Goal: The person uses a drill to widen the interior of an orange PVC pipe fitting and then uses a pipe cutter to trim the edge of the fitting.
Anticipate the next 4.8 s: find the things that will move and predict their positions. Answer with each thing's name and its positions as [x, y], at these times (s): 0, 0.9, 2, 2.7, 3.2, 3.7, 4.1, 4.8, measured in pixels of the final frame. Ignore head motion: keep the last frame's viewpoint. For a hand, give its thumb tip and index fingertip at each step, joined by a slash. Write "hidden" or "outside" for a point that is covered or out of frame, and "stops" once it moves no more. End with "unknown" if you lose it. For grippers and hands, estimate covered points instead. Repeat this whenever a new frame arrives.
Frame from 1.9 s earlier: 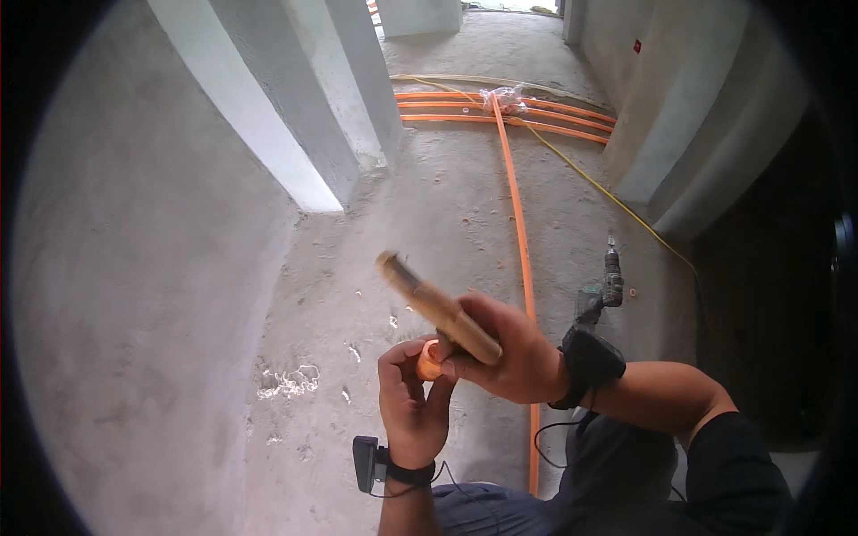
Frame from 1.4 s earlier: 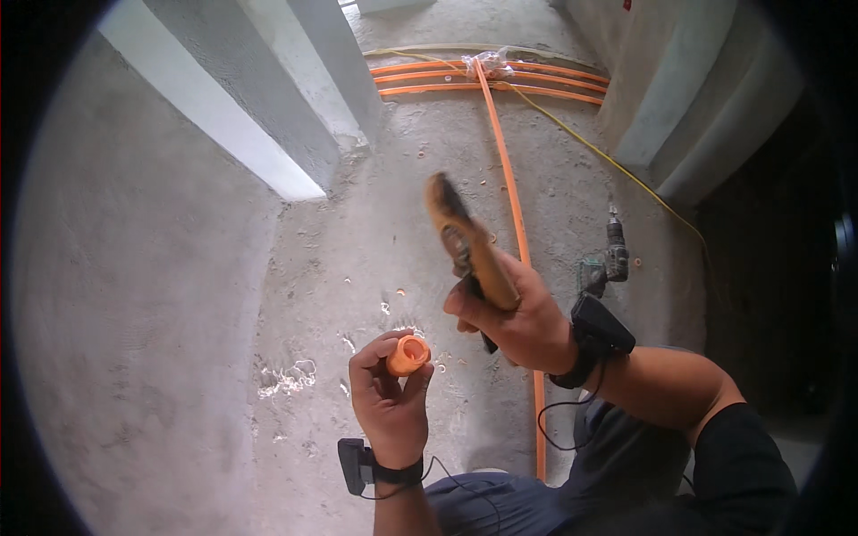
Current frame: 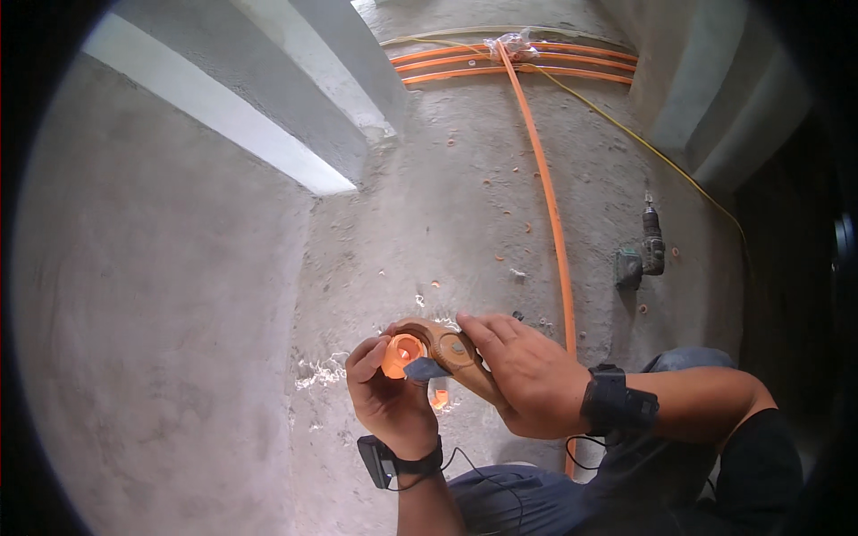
orange pipe elbow fitting: [402, 356] [407, 366] [389, 362] [407, 365] [408, 375] [397, 391] [397, 390] [409, 379]
tan pipe cutter: [464, 362] [468, 359] [474, 352] [462, 373] [465, 377] [458, 392] [456, 388] [473, 338]
left hand: [429, 354]/[386, 342] [429, 376]/[392, 352] [366, 374]/[378, 336] [404, 389]/[386, 348] [414, 403]/[396, 353] [409, 411]/[379, 369] [386, 406]/[387, 361] [346, 374]/[418, 357]
right hand: [494, 382]/[468, 310] [497, 368]/[468, 323] [508, 366]/[476, 298] [501, 395]/[465, 327] [497, 386]/[470, 330] [484, 402]/[464, 355] [479, 391]/[471, 359] [501, 357]/[471, 314]

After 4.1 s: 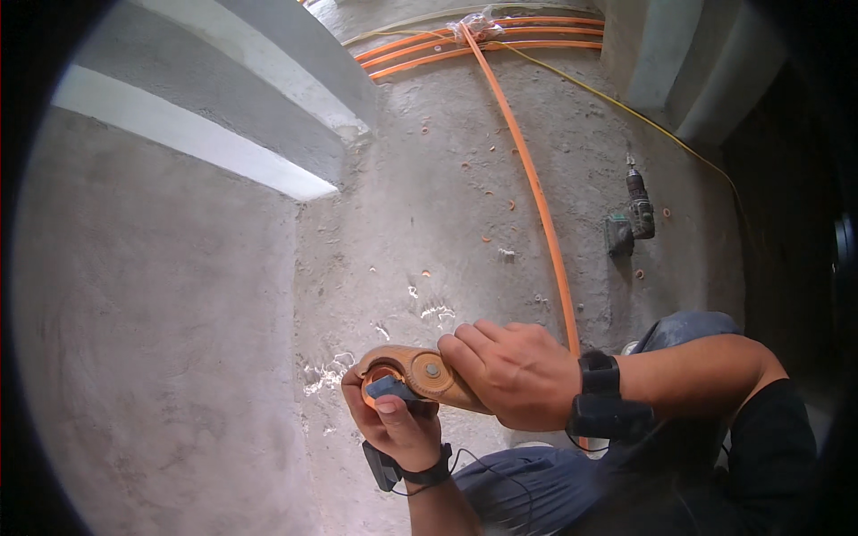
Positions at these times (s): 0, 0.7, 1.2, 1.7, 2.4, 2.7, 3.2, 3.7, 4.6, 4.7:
orange pipe elbow fitting: [381, 386] [395, 374] [395, 378] [401, 390] [404, 394] [388, 365] [392, 354] stops
tan pipe cutter: [442, 378] [455, 325] [448, 366] [451, 365] [449, 356] [464, 294] [457, 342] [448, 349] [447, 359] [447, 359]
left hand: [367, 403]/[371, 358] [334, 375]/[402, 351] [354, 368]/[381, 348] [365, 365]/[403, 343] [377, 363]/[415, 342] [368, 354]/[395, 337] [363, 357]/[394, 336] [392, 363]/[388, 333] stops
right hand: [467, 379]/[454, 347] [488, 342]/[451, 301] [481, 371]/[444, 326] [468, 363]/[456, 337] [481, 354]/[460, 335] [501, 339]/[470, 309] [495, 358]/[456, 302] [482, 368]/[451, 295] [477, 381]/[444, 320] [477, 383]/[444, 321]

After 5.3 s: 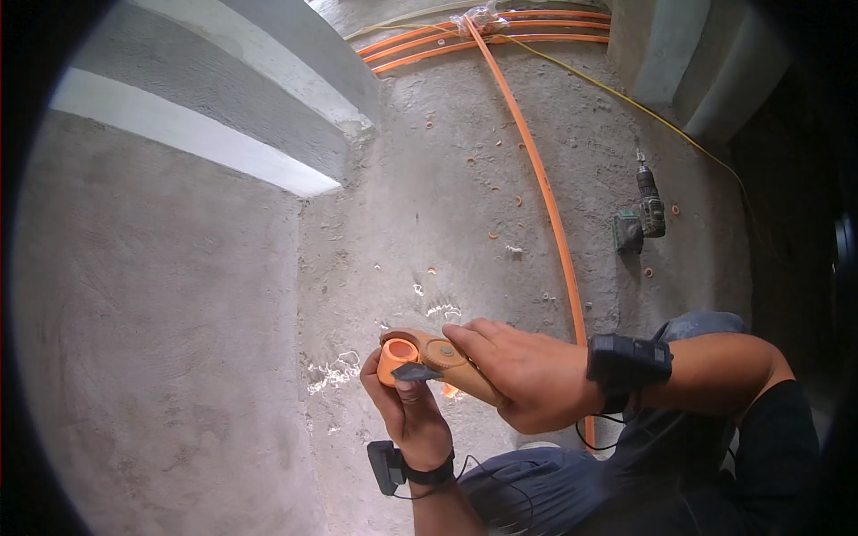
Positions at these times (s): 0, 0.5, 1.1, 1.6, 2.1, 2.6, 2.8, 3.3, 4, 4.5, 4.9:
orange pipe elbow fitting: [397, 360] [391, 366] [379, 376] [389, 371] [399, 361] stops
tan pipe cutter: [456, 364] [450, 371] [440, 377] [447, 376] [449, 370] stops
left hand: [396, 374]/[392, 343] [364, 389]/[388, 351] [332, 389]/[372, 370] [346, 376]/[382, 361] [368, 357]/[398, 351] [365, 356]/[397, 352] [364, 357]/[396, 353] [366, 358]/[395, 342] [369, 358]/[400, 339] [363, 354]/[399, 349] [371, 356]/[400, 340]
right hand: [488, 386]/[453, 326] [493, 392]/[450, 339] [480, 398]/[446, 357] [483, 394]/[447, 332] [490, 388]/[453, 324] stops

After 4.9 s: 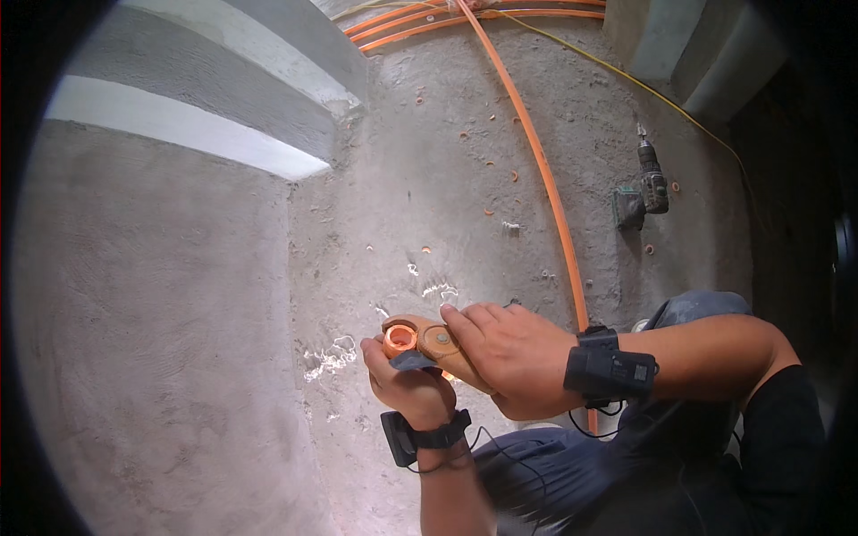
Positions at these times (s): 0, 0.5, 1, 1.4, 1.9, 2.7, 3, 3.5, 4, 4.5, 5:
orange pipe elbow fitting: [399, 342] [399, 342] [400, 341] [397, 341] [389, 342] [385, 349] [387, 350] [394, 341] [395, 341] [417, 333] [411, 337]
tan pipe cutter: [450, 350] [450, 350] [452, 350] [450, 352] [444, 348] [443, 354] [445, 354] [448, 345] [447, 342] [473, 332] [458, 330]
left hand: [365, 343]/[395, 325] [365, 341]/[397, 325] [367, 342]/[398, 325] [357, 343]/[396, 330] [358, 350]/[399, 327] [350, 357]/[394, 329] [346, 359]/[394, 330] [359, 341]/[398, 317] [363, 336]/[400, 310] [377, 317]/[431, 325] [373, 322]/[420, 331]
right hand: [490, 370]/[453, 304] [492, 371]/[455, 306] [498, 371]/[457, 308] [495, 374]/[456, 321] [488, 370]/[457, 325] [485, 382]/[476, 345] [486, 383]/[475, 346] [497, 363]/[472, 322] [500, 363]/[482, 323] [507, 363]/[495, 348] [502, 351]/[485, 320]

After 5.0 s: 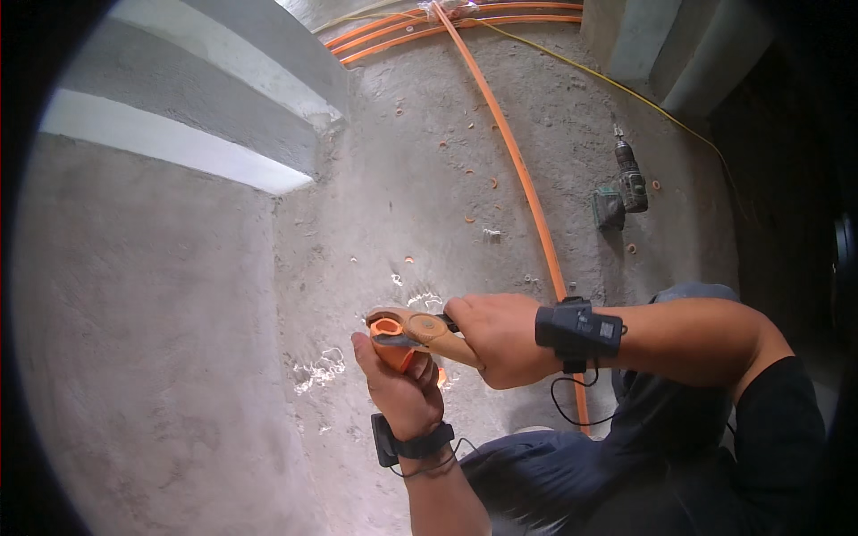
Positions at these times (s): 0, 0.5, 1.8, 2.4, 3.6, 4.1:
left hand: [354, 331]/[400, 339] [352, 335]/[393, 329] [345, 344]/[397, 357] [356, 342]/[400, 360] [357, 340]/[402, 354] [361, 344]/[401, 343]
right hand: [483, 355]/[465, 326] [484, 359]/[464, 326] [481, 345]/[444, 296] [475, 336]/[457, 312] [483, 349]/[447, 315] [476, 347]/[445, 320]

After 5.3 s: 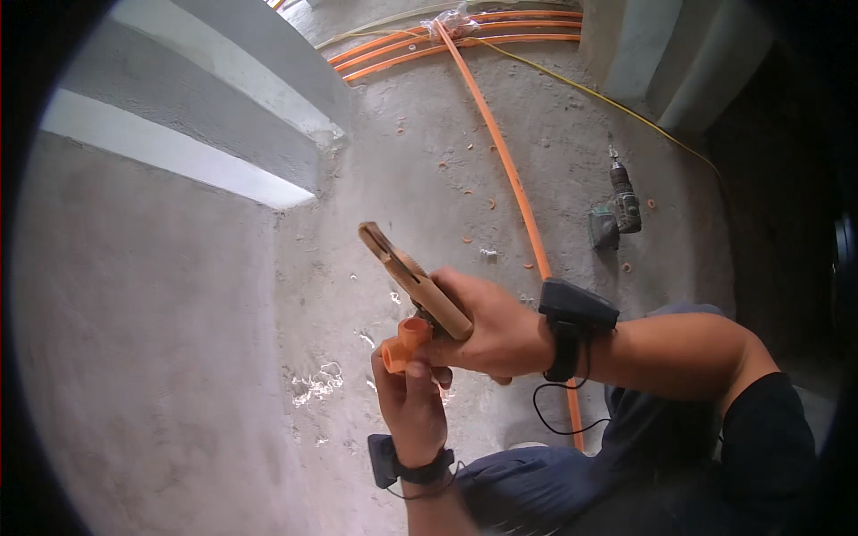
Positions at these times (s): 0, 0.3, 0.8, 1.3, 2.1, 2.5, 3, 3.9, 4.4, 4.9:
orange pipe elbow fitting: [405, 344] [371, 363] [362, 364] [366, 364] [367, 380] [360, 391] [369, 392] [381, 388] [385, 383] [389, 387]
tan pipe cutter: [420, 287] [425, 306] [425, 362] [423, 369] [426, 380] [422, 386] [428, 381] [430, 370] [432, 365] [436, 317]
left hand: [386, 359]/[415, 331] [347, 368]/[378, 346] [351, 367]/[360, 344] [374, 367]/[354, 351] [316, 398]/[354, 365] [310, 408]/[350, 375] [313, 393]/[365, 373] [342, 363]/[398, 374] [343, 362]/[393, 376] [350, 360]/[403, 383]
right hand: [425, 353]/[418, 303] [456, 351]/[428, 302] [460, 378]/[424, 317] [462, 400]/[427, 334] [462, 385]/[423, 332] [446, 389]/[428, 355] [445, 378]/[437, 354] [454, 365]/[438, 343] [459, 360]/[439, 341] [461, 336]/[435, 308]

